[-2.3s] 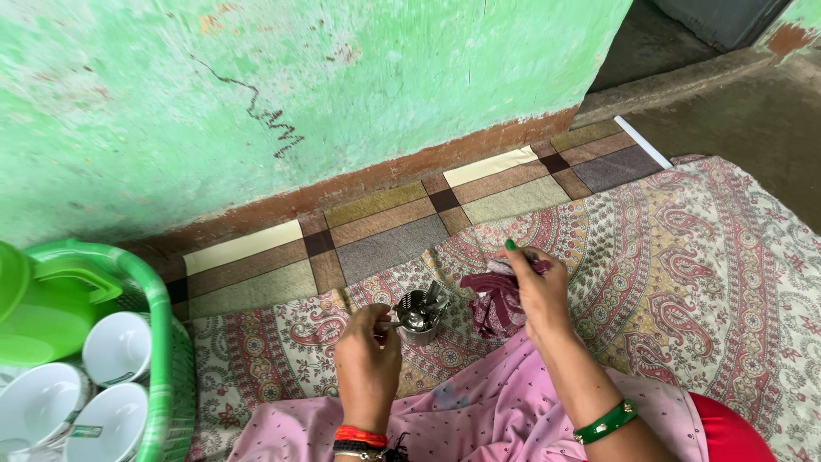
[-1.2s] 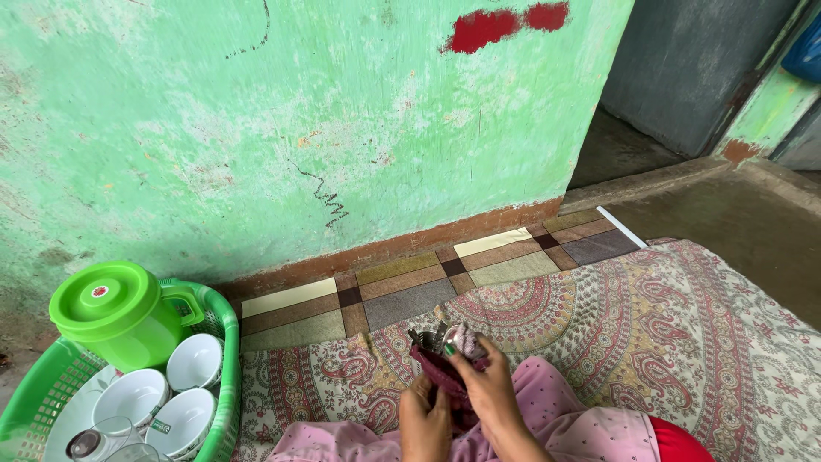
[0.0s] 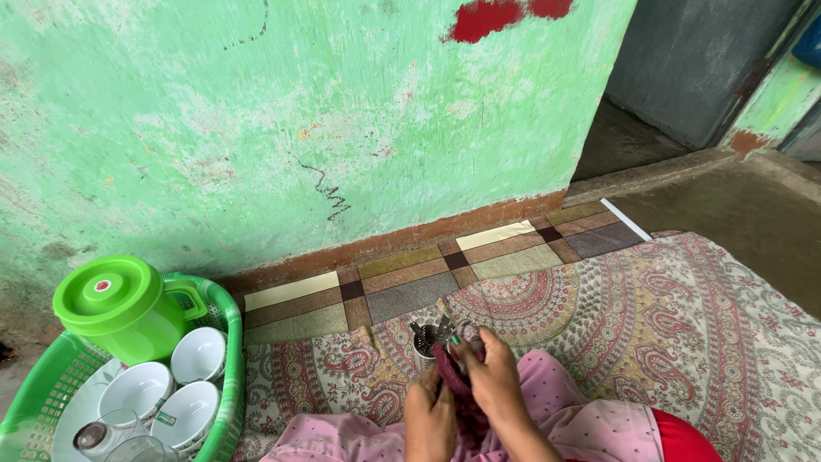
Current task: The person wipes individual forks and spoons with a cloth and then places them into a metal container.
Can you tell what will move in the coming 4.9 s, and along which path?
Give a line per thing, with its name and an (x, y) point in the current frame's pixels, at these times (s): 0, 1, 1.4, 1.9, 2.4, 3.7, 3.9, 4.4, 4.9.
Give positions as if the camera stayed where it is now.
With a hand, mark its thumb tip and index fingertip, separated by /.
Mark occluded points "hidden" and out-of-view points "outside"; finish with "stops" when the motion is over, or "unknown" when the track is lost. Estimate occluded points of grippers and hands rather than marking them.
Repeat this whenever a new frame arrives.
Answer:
maroon patterned cloth: (458, 372) (450, 343) (451, 345) (460, 337) (484, 332) (456, 338) (469, 337) (510, 342) (466, 353)
steel spoon: hidden hidden (445, 364) (447, 364) (448, 355) (447, 364) (447, 365) (400, 349) (460, 402)
left hand: (447, 381)/(454, 357) (443, 372)/(450, 367) (452, 374)/(457, 388) (455, 378)/(462, 388) (444, 374)/(451, 382) (457, 377)/(462, 392) (457, 380)/(465, 394) (397, 368)/(409, 376) (455, 380)/(460, 395)
right hand: (458, 345)/(461, 348) (449, 352)/(465, 328) (451, 345)/(460, 324) (463, 339)/(470, 314) (483, 319)/(495, 305) (453, 344)/(470, 324) (465, 336)/(480, 317) (515, 321)/(533, 314) (454, 358)/(463, 340)

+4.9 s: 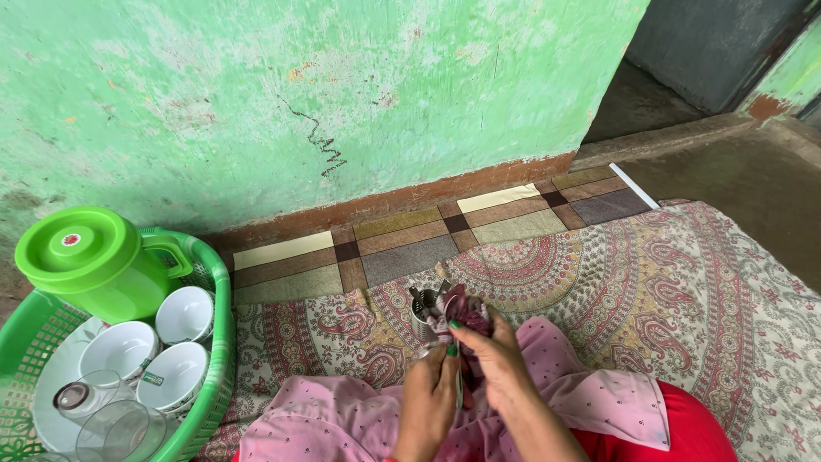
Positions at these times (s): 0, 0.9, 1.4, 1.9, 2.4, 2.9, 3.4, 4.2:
maroon patterned cloth: (464, 323) (461, 329) (470, 303) (485, 297) (491, 285) (481, 280) (452, 290) (482, 264)
steel spoon: (457, 375) (398, 287) (438, 269) (434, 259) (462, 260) (449, 269) hidden hidden
left hand: (453, 352)/(457, 367) (363, 270)/(363, 274) (408, 277)/(409, 268) (411, 278)/(412, 273) (418, 276)/(409, 266) (406, 293)/(410, 290) (405, 276)/(403, 275) (407, 269)/(408, 270)
right hand: (451, 329)/(461, 309) (457, 313)/(468, 286) (464, 282)/(463, 273) (475, 274)/(474, 250) (498, 259)/(499, 249) (474, 272)/(471, 257) (443, 290)/(437, 274) (511, 246)/(507, 241)

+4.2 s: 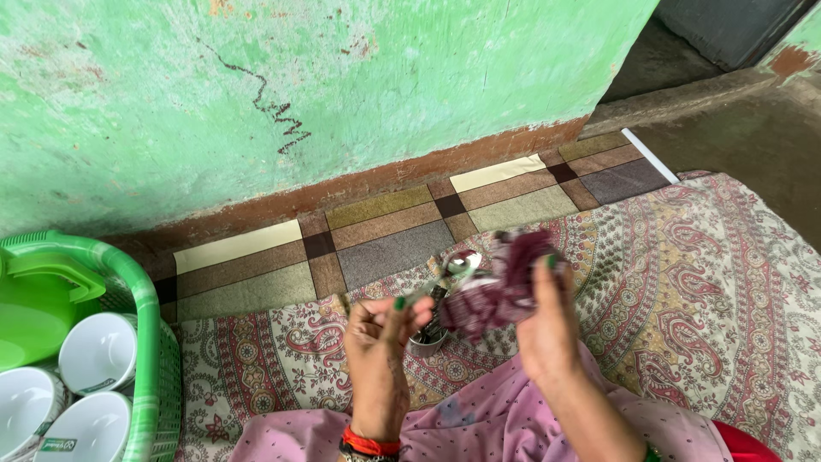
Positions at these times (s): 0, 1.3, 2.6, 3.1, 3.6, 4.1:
maroon patterned cloth: (500, 287) (527, 288) (484, 377) (500, 300) (471, 310) (491, 294)
steel fork: (436, 285) (460, 314) (418, 323) (456, 308) hidden hidden
left hand: (397, 300)/(398, 299) (449, 343)/(461, 332) (389, 299)/(395, 313) (433, 325)/(436, 312) (426, 341)/(409, 303) (438, 354)/(410, 299)
right hand: (543, 265)/(533, 254) (535, 261)/(542, 258) (462, 361)/(473, 364) (488, 304)/(490, 300) (462, 308)/(467, 305) (474, 290)/(484, 295)

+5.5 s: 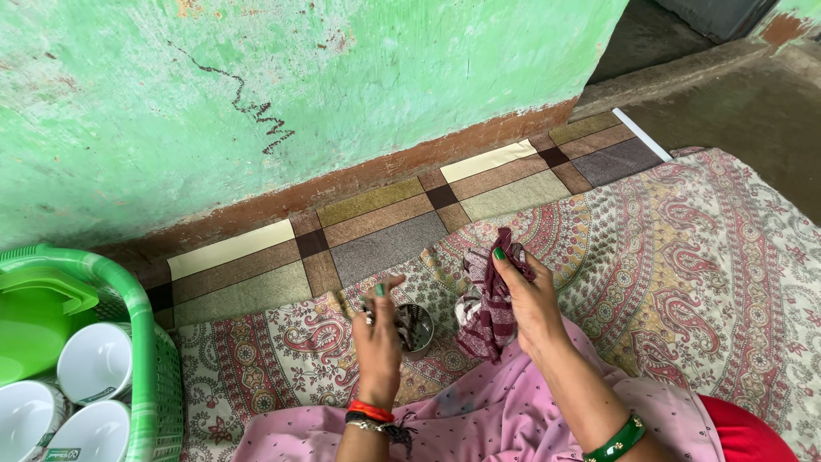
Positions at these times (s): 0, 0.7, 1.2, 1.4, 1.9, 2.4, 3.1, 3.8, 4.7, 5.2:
maroon patterned cloth: (489, 300) (428, 312) (477, 308) (475, 313) (471, 316) (474, 321) (507, 320) outside outside outside
steel cutlery holder: (413, 329) (413, 329) (413, 329) (413, 329) (413, 329) (429, 326) (407, 360) outside hidden hidden
bunch of steel cutlery: (393, 321) (369, 327) (364, 319) (374, 321) (398, 320) (422, 317) (399, 330) outside hidden hidden
left hand: (380, 292)/(401, 290) (290, 296)/(330, 329) (296, 290)/(335, 321) (325, 288)/(354, 317) (375, 290)/(391, 312) (439, 317)/(419, 304) (430, 347)/(391, 315) (418, 415)/(379, 369) outside outside
right hand: (499, 259)/(495, 260) (441, 315)/(441, 292) (476, 269)/(474, 274) (474, 274)/(471, 278) (464, 275)/(480, 261) (468, 282)/(465, 287) (559, 278)/(535, 276) outside/(445, 417) outside outside

